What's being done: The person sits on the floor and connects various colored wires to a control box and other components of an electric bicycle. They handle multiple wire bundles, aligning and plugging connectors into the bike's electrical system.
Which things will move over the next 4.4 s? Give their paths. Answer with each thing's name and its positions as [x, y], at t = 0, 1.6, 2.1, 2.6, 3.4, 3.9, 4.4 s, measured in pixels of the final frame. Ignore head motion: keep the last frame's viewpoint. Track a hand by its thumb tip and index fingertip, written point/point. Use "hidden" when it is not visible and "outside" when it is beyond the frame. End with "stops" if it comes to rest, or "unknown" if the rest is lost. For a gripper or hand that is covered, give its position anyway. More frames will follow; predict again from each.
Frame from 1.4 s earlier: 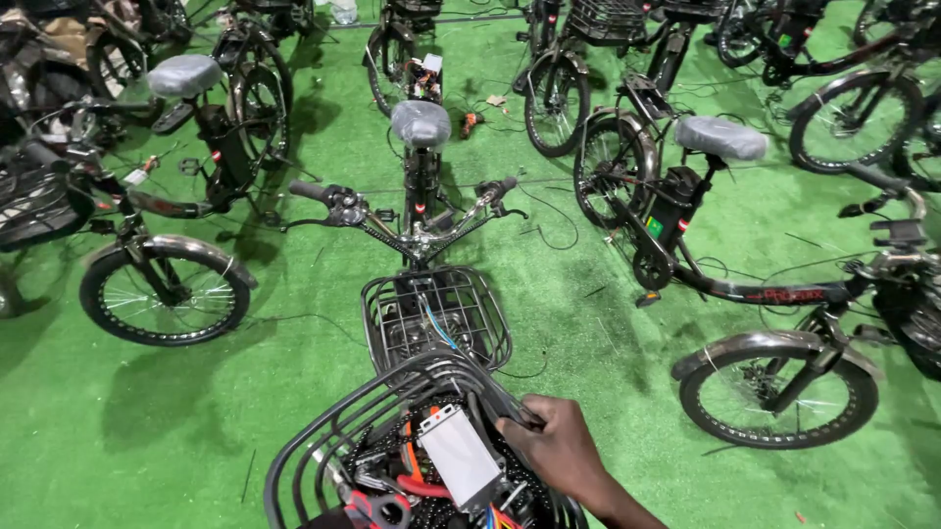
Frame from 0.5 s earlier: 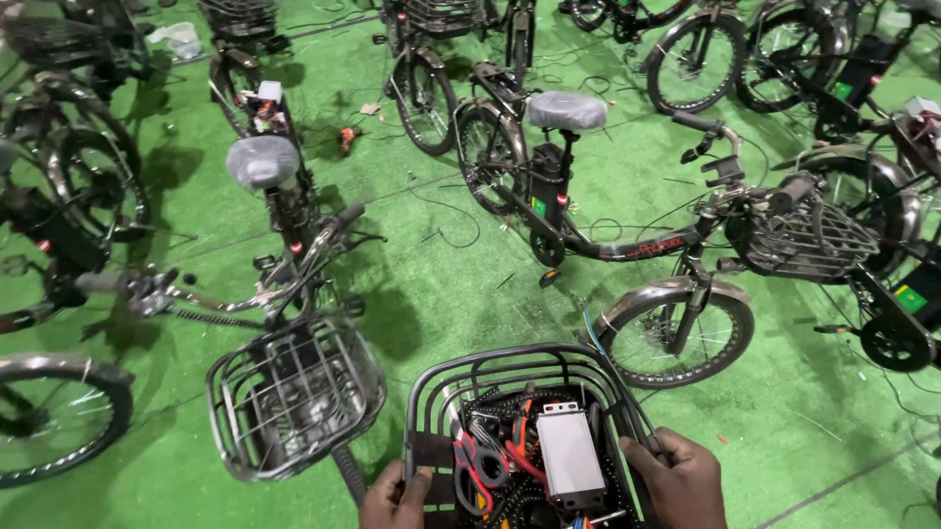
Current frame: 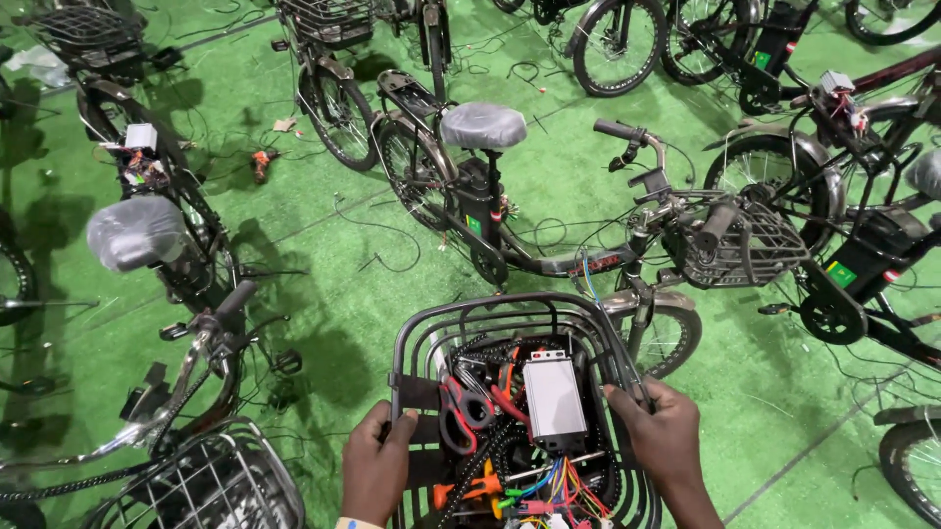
black wire basket of parts and tools: [522, 419] [412, 206] [395, 143] [395, 195] [381, 225] [351, 237] [343, 218]
black cable with colored wire ends: [597, 301] [442, 95] [411, 57] [397, 123] [400, 173] [391, 189] [418, 222]
left hand: [408, 419]/[414, 428] [336, 194]/[339, 197] unknown
right hand: [613, 392]/[619, 412] [445, 132]/[446, 138] [421, 78]/[430, 87] [405, 135]/[416, 143] [395, 180]/[401, 183] [391, 191]/[390, 188] [422, 225]/[422, 226]

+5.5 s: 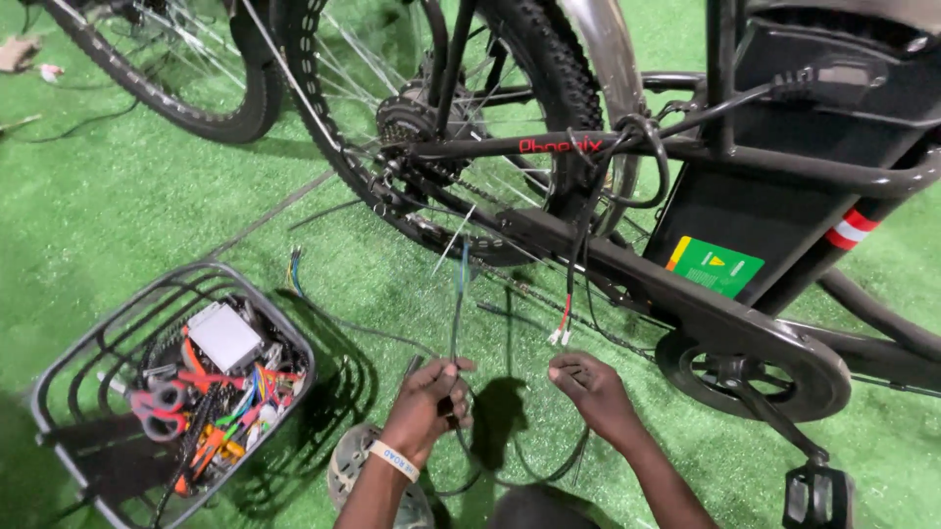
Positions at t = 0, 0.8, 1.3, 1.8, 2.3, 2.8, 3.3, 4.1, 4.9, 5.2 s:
black cable with colored wire ends: [470, 456] [459, 310] [456, 324] [477, 512] outside [440, 499] outside [435, 439] outside outside
silver control box with wire bundle: hidden hidden hidden [584, 412] [611, 499] outside outside outside outside outside
left hand: [452, 368]/[471, 367] [446, 336]/[464, 326] [446, 349]/[461, 335] [403, 408]/[418, 419] [339, 474]/[355, 452] outside outside/[389, 447] outside/[531, 493] outside outside
right hand: [551, 377]/[551, 369] [578, 242]/[584, 226] [577, 300]/[579, 283] [574, 424]/[603, 377] [612, 506]/[588, 462] outside outside/[590, 511] [556, 465]/[535, 399] [568, 472]/[541, 404] outside

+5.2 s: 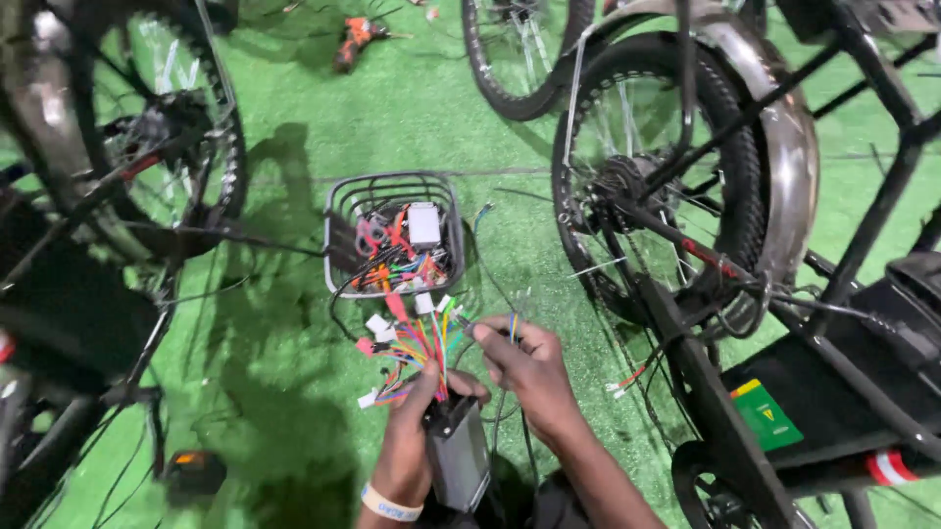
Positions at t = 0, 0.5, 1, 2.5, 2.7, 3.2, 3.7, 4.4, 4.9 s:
black cable with colored wire ends: [523, 419] [433, 426] outside outside outside outside outside outside outside
silver control box with wire bundle: [454, 441] outside outside outside outside outside outside outside outside
left hand: [424, 367]/[465, 397] outside/[376, 516] outside outside outside outside outside outside outside
right hand: [483, 338]/[474, 338] [390, 496]/[380, 487] outside outside outside outside outside outside outside

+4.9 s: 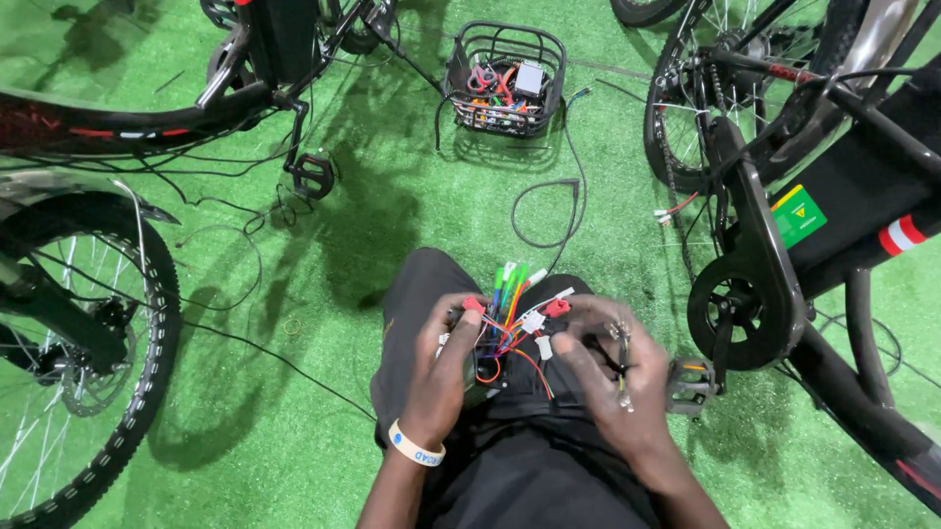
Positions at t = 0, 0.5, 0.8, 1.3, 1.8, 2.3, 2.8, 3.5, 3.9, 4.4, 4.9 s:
black cable with colored wire ends: [563, 242] [550, 234] [535, 220] [492, 191] [485, 186] [486, 187] [494, 186] [505, 188] [501, 182] [498, 181] [494, 179]
silver control box with wire bundle: [507, 353] [503, 341] [484, 320] [453, 284] [443, 306] [444, 308] [442, 302] [433, 285] [432, 264] [426, 269] [418, 265]
left hand: [472, 320]/[490, 308] [472, 337]/[493, 317] [440, 320]/[442, 303] [438, 294]/[455, 268] [438, 282]/[442, 291] [427, 270]/[443, 273] [410, 248]/[435, 251] [387, 252]/[411, 253] [434, 264]/[447, 258] [452, 276]/[445, 253] [438, 259]/[451, 247]
right hand: [559, 347]/[570, 306] [560, 314]/[567, 290] [542, 310]/[546, 286] [485, 289]/[484, 264] [449, 293]/[464, 249] [445, 248]/[441, 235] [459, 271]/[455, 274] [475, 251]/[473, 243] [462, 247]/[473, 207] [477, 258]/[476, 244] [460, 288]/[472, 263]

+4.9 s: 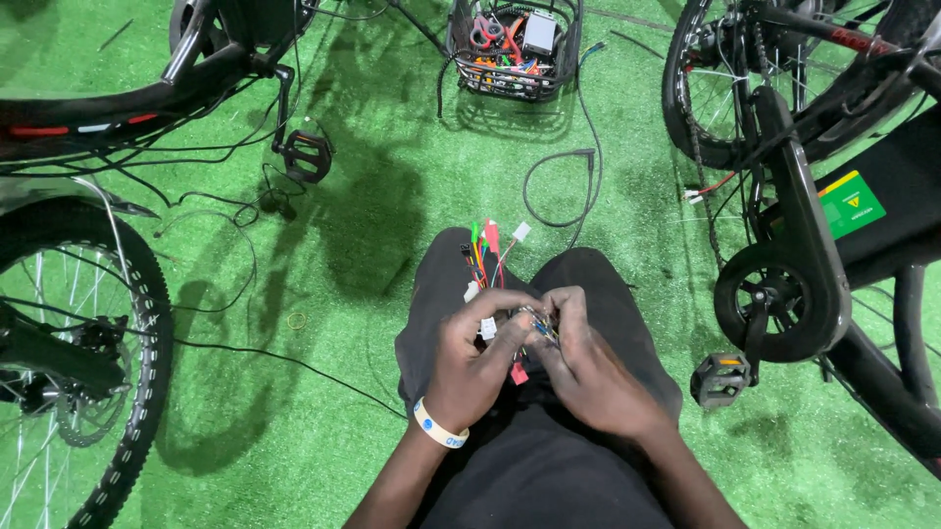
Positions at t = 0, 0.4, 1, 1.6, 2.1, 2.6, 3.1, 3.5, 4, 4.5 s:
left hand: [527, 325]/[538, 309] [505, 300]/[516, 297] [491, 292]/[479, 273] [501, 298]/[502, 300] [508, 295]/[511, 299] [504, 301]/[518, 301] [503, 296]/[513, 293] [518, 305]/[510, 291] [525, 302]/[524, 294] [525, 301]/[528, 297]
right hand: [536, 340]/[544, 307] [569, 301]/[549, 302] [553, 309]/[549, 279] [548, 328]/[539, 312] [532, 315]/[532, 310] [536, 305]/[532, 294] [539, 321]/[552, 315] [538, 321]/[543, 315] [548, 313]/[545, 302] [544, 314]/[539, 297]

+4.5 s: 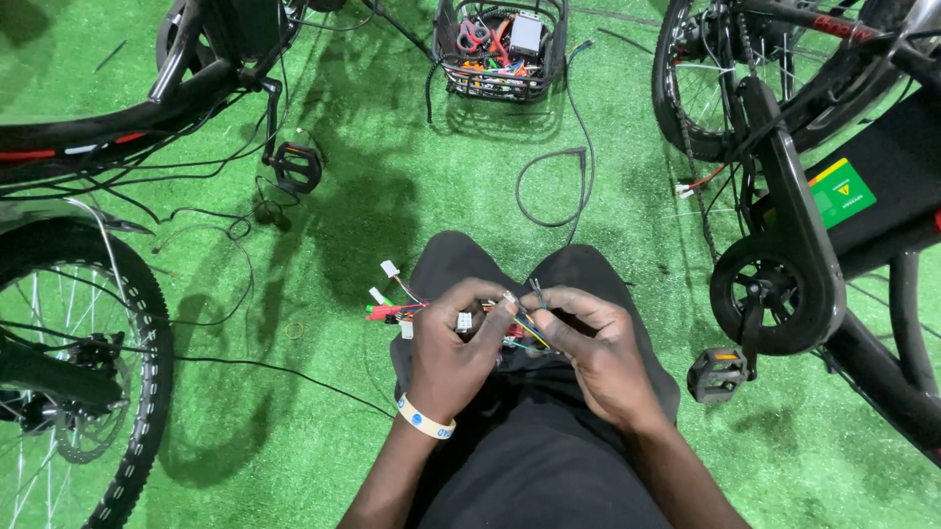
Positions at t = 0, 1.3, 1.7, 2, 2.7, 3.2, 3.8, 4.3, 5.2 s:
silver control box with wire bundle: [504, 345] [503, 347] [504, 346] [504, 347] [506, 348] [503, 342] [504, 327] [525, 328] [536, 338]
left hand: [511, 305]/[514, 300] [517, 318]/[510, 315] [521, 321]/[520, 307] [520, 320]/[519, 313] [520, 314]/[519, 304] [522, 310]/[524, 301] [524, 335]/[507, 293] [531, 336]/[530, 305] [533, 337]/[542, 322]
right hand: [532, 317]/[527, 300] [539, 305]/[528, 317] [529, 312]/[529, 325] [539, 305]/[531, 315] [522, 325]/[524, 314] [526, 326]/[529, 320] [567, 303]/[569, 298] [584, 341]/[580, 332] [581, 346]/[578, 343]

